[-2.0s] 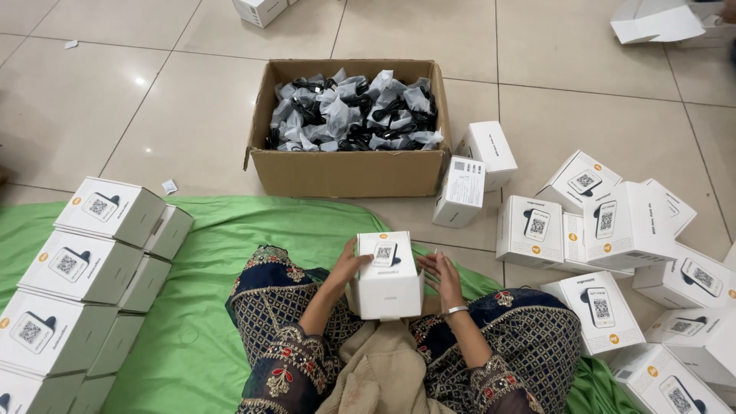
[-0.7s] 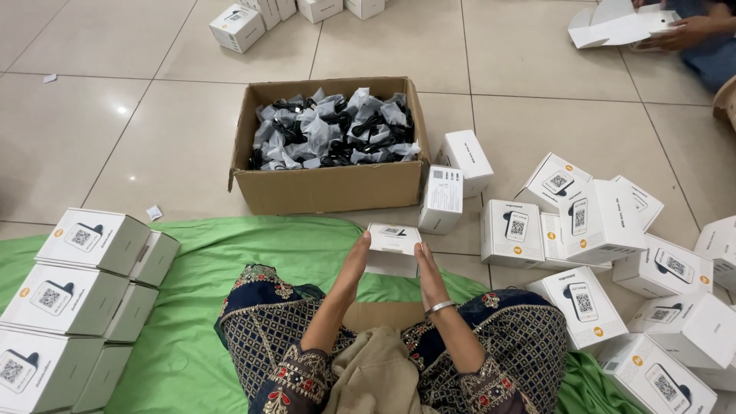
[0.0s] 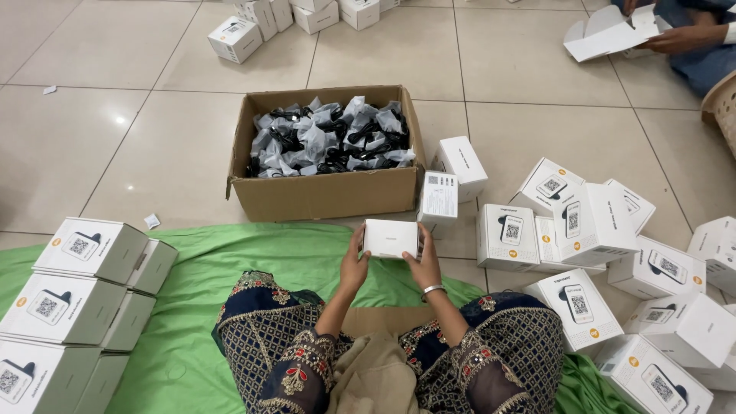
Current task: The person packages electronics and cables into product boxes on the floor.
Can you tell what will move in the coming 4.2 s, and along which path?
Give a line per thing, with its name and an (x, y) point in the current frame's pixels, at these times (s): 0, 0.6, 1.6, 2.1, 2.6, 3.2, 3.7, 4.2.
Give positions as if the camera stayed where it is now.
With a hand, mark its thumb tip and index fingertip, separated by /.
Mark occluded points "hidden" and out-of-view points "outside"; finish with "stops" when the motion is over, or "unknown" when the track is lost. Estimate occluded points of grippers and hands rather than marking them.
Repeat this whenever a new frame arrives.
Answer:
white product box with QR code: (391, 239) (390, 274) (91, 266) outside outside outside hidden hidden
left hand: (370, 253)/(362, 226) (378, 275)/(375, 271) (105, 292)/(77, 282) outside outside (129, 306)/(124, 291) (366, 247)/(364, 231) (378, 260)/(371, 248)
right hand: (402, 254)/(421, 223) (391, 306)/(417, 264) (159, 286)/(164, 225) (76, 384)/(56, 318) outside (178, 318)/(166, 275) (398, 235)/(413, 215) (413, 205)/(449, 187)

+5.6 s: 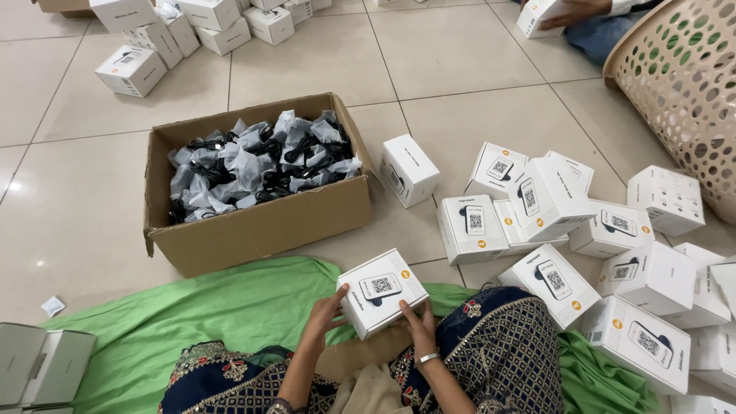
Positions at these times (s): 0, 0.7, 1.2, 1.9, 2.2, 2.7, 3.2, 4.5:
white product box with QR code: (382, 292) (383, 288) (379, 291) (377, 295) (359, 273) (359, 280) (353, 278) (354, 298)
left hand: (343, 288)/(344, 301) (347, 289)/(337, 296) (347, 293)/(319, 302) (347, 295)/(325, 253) (355, 296)/(356, 278) (329, 278)/(332, 283) (320, 276)/(320, 275) (308, 272)/(296, 250)
right hand: (403, 305)/(415, 290) (406, 304)/(415, 285) (397, 306)/(428, 289) (406, 285)/(395, 290) (414, 254)/(380, 262) (356, 302)/(360, 275) (344, 303)/(343, 274) (359, 360)/(357, 345)

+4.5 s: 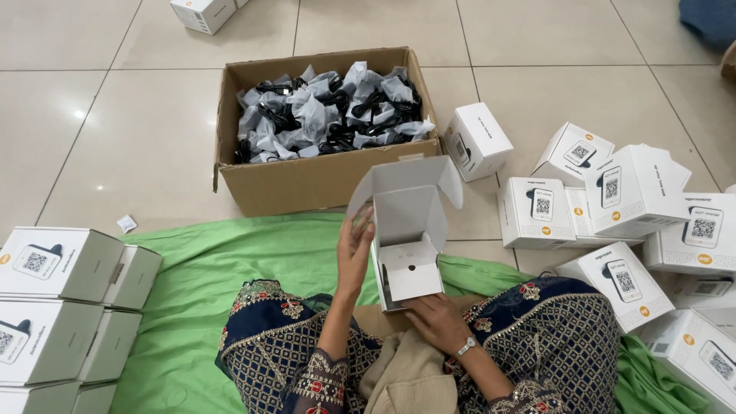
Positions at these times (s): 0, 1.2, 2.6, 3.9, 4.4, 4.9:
left hand: (374, 225)/(362, 203) (396, 279)/(373, 250) (378, 239)/(370, 235) (374, 225)/(374, 230) (330, 192)/(336, 194) (330, 190)/(337, 192)
right hand: (407, 319)/(406, 304) (411, 304)/(414, 299) (409, 279)/(401, 238) (399, 276)/(399, 272) (323, 149)/(322, 139) (339, 146)/(338, 143)

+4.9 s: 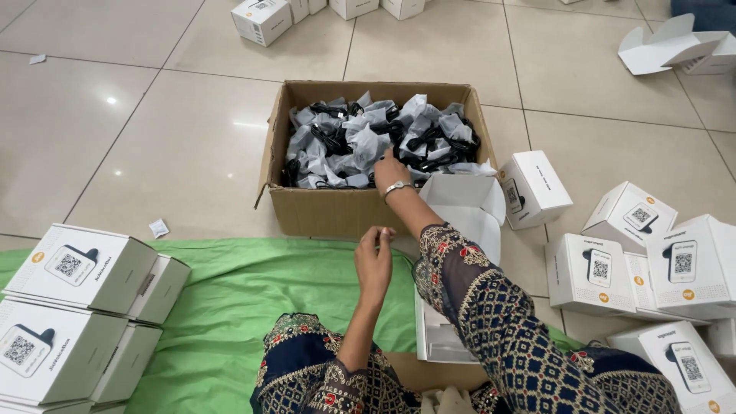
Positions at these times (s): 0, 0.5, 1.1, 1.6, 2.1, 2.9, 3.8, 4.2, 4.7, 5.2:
wrapped charger with black cable: (370, 149) (387, 176) (465, 302) (472, 306) (481, 330) (455, 329) (456, 325) (459, 320) (457, 317) (458, 312)
left hand: (384, 230)/(389, 232) (366, 228)/(387, 225) (466, 299)/(444, 285) (456, 300)/(450, 289) (479, 337)/(469, 298) (438, 331)/(437, 317) (428, 325)/(434, 321) (431, 319)/(437, 311) (428, 318)/(431, 313) (432, 321)/(433, 316)
right hand: (387, 177)/(386, 173) (416, 191)/(405, 177) (488, 324)/(503, 324) (501, 325)/(511, 319) (462, 355)/(489, 310) (459, 345)/(459, 313) (460, 336)/(462, 307) (463, 333)/(467, 317) stops

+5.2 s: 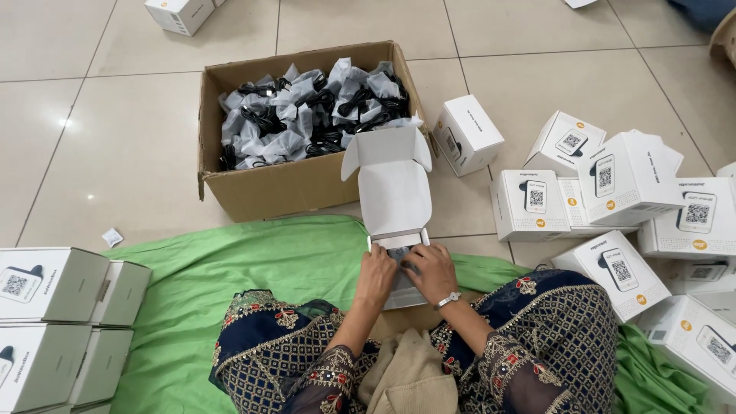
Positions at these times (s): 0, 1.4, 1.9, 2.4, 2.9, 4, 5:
white product box with QR code: (400, 259) (399, 255) (397, 256) (401, 259) (401, 261) (403, 258) (407, 272)
left hand: (383, 270)/(384, 266) (387, 274)/(386, 263) (387, 250)/(382, 247) (388, 270)/(376, 256) (382, 261)/(377, 248) (348, 222)/(367, 216) (361, 228)/(373, 225)
right hand: (406, 269)/(407, 262) (401, 285)/(406, 262) (400, 270)/(400, 263) (398, 261)/(403, 257) (400, 276)/(402, 238) (408, 278)/(411, 243) (448, 294)/(442, 284)

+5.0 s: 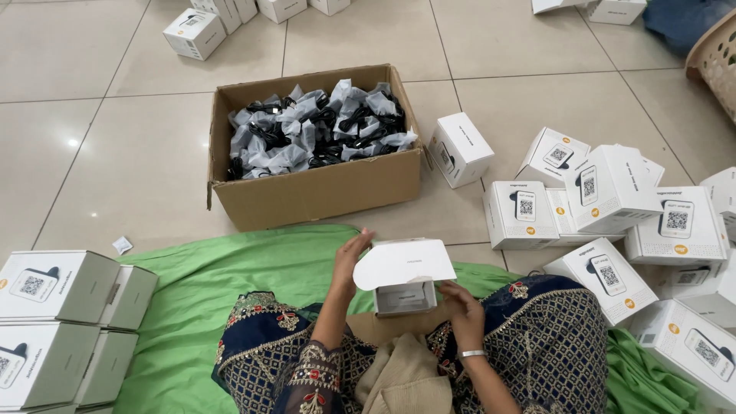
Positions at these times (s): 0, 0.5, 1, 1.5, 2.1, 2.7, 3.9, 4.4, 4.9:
white product box with QR code: (404, 276) (404, 291) (403, 285) (394, 240) (402, 235) (396, 249) outside outside outside
left hand: (359, 234)/(371, 232) (394, 275)/(365, 247) (398, 272)/(377, 281) (354, 232)/(360, 229) (375, 246)/(369, 221) (365, 237)/(378, 243) outside outside (281, 248)/(266, 232)
right hand: (444, 299)/(438, 289) (432, 266)/(442, 245) (426, 274)/(425, 273) (432, 234)/(427, 221) (425, 241)/(433, 224) (413, 280)/(432, 251) outside outside (319, 273)/(315, 247)

